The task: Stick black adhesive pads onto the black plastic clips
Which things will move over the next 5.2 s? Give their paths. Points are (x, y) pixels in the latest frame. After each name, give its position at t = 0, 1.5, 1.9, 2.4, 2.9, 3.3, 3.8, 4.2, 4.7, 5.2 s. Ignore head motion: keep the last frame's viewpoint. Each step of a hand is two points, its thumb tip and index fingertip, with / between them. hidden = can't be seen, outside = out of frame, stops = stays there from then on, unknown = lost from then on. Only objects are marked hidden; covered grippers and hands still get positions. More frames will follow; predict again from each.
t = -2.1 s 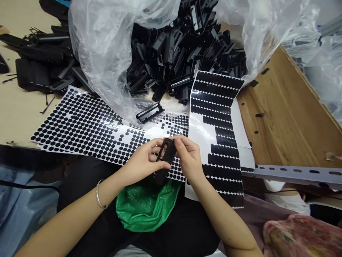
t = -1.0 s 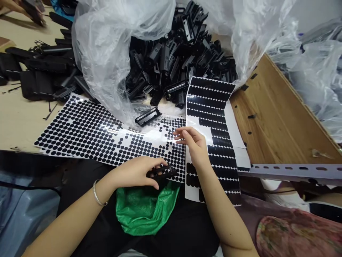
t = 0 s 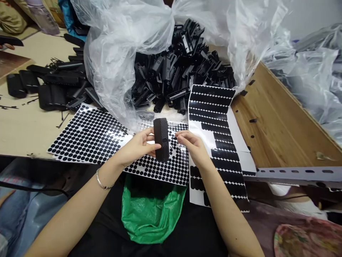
black plastic clip: (161, 139) (162, 139) (160, 139) (161, 140) (169, 153) (159, 137) stops
round black adhesive pad: (175, 138) (166, 143) hidden hidden hidden hidden hidden hidden hidden hidden
oblong black adhesive pad: hidden hidden hidden (204, 121) (205, 120) (201, 121) (169, 147) (166, 148) stops
left hand: (165, 145)/(165, 132) (167, 148)/(165, 134) (163, 145)/(164, 132) (163, 148)/(166, 134) (171, 157)/(178, 144) (164, 139)/(164, 136) (166, 146)/(164, 130) stops
right hand: (177, 136)/(176, 140) (165, 142)/(175, 139) (170, 133)/(169, 129) (200, 122)/(199, 118) (201, 121)/(201, 120) (202, 120)/(203, 120) (171, 144)/(175, 137) (167, 146)/(173, 140) stops

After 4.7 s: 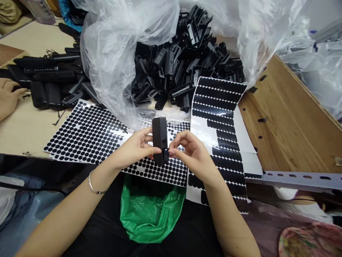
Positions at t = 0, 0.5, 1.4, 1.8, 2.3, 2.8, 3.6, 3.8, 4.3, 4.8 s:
black plastic clip: (160, 141) (160, 140) (159, 139) (158, 139) (158, 139) (159, 138) (156, 132) (148, 126) (159, 127) (153, 132)
left hand: (165, 149)/(166, 128) (165, 148)/(165, 128) (163, 148)/(165, 128) (163, 149)/(164, 128) (163, 149)/(164, 129) (163, 149)/(164, 131) (164, 142)/(160, 135) (162, 136)/(153, 130) (165, 138)/(159, 122) (169, 146)/(157, 134)
right hand: (168, 149)/(175, 143) (167, 148)/(175, 143) (167, 147)/(177, 141) (166, 148)/(177, 143) (166, 148)/(176, 145) (166, 147)/(176, 146) (166, 155)/(168, 131) (159, 162)/(156, 137) (178, 143)/(176, 126) (160, 149)/(162, 142)

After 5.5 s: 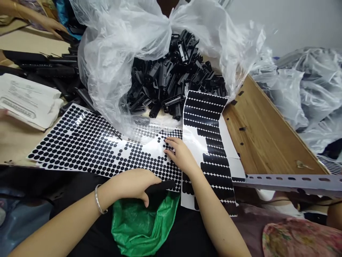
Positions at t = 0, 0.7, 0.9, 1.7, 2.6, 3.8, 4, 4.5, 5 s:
black plastic clip: (159, 187) (163, 214) (161, 207) hidden hidden hidden hidden hidden hidden
black plastic clip: hidden hidden hidden (146, 112) hidden hidden (167, 179) (152, 153) (149, 153)
round black adhesive pad: hidden hidden hidden hidden (162, 139) (160, 144) (165, 144) (157, 150) (154, 150)
left hand: (148, 209)/(157, 191) (152, 203)/(153, 209) (153, 192)/(157, 195) (146, 115)/(146, 111) (161, 156)/(153, 153) unknown
right hand: (165, 149)/(162, 141) (165, 142)/(163, 143) (164, 144)/(163, 143) (170, 144)/(167, 147) (162, 136)/(161, 141) (160, 142)/(159, 144) (169, 145)/(164, 144) (159, 149)/(158, 153) (155, 150)/(155, 154)

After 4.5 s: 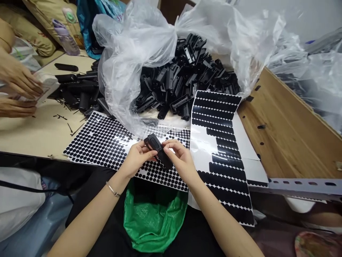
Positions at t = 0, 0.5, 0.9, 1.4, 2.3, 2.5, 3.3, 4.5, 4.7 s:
black plastic clip: (159, 151) (156, 150) (154, 148) (157, 151) (161, 156) (161, 156) (159, 163) (156, 170) (156, 170)
oblong black adhesive pad: hidden hidden hidden hidden (227, 152) (226, 152) (215, 147) (166, 155) (166, 155)
left hand: (160, 151)/(157, 146) (159, 150)/(154, 146) (160, 150)/(155, 147) (161, 156)/(159, 151) (160, 157)/(159, 150) (160, 157)/(160, 150) (161, 154)/(164, 149) (164, 166)/(161, 166) (164, 166)/(162, 166)
right hand: (165, 146)/(164, 151) (161, 147)/(161, 151) (160, 148)/(162, 153) (151, 161)/(160, 138) (221, 155)/(220, 151) (219, 154)/(217, 150) (220, 144)/(218, 148) (168, 153)/(170, 158) (167, 154)/(170, 158)

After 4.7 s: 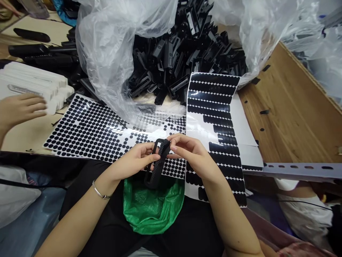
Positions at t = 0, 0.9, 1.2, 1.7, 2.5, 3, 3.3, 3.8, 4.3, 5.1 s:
black plastic clip: (157, 163) (157, 163) (156, 162) (156, 161) (156, 160) (156, 159) (157, 155) (158, 159) (158, 159) (161, 160)
left hand: (166, 158)/(162, 158) (166, 158)/(163, 158) (163, 155)/(161, 156) (163, 156)/(157, 159) (163, 156)/(156, 159) (160, 155)/(160, 156) (161, 149)/(169, 144) (166, 151)/(171, 146) (165, 150)/(169, 151) (163, 149)/(173, 145)
right hand: (170, 145)/(172, 150) (169, 146)/(171, 150) (168, 146)/(170, 151) (166, 146)/(168, 150) (166, 147)/(168, 149) (161, 154)/(173, 134) (156, 157)/(158, 137) (167, 144)/(164, 141) (163, 146)/(166, 143) (173, 143)/(166, 143)

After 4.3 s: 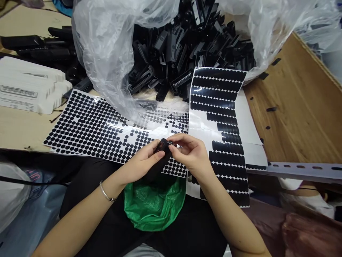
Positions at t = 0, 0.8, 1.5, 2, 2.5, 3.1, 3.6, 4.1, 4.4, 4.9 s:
black plastic clip: (160, 158) (163, 160) (164, 159) (163, 158) (168, 155) (159, 167) hidden hidden hidden hidden
black plastic clip: (162, 93) (162, 93) (162, 93) (162, 93) (162, 93) (162, 93) (159, 88) (147, 122) (153, 129) (161, 136)
left hand: (167, 149)/(171, 150) (165, 148)/(176, 144) (168, 157)/(168, 160) (166, 158)/(173, 155) (169, 156)/(176, 149) (163, 178)/(166, 169) (161, 177)/(161, 169) (153, 124)/(155, 120) (156, 129)/(158, 124) (164, 136)/(163, 131)
right hand: (165, 145)/(168, 142) (175, 142)/(168, 142) (171, 164)/(172, 158) (168, 165)/(171, 159) (170, 158)/(173, 154) (172, 154)/(167, 133) (162, 97)/(152, 97) (166, 146)/(161, 141) (174, 131)/(170, 130) (174, 134)/(173, 137)

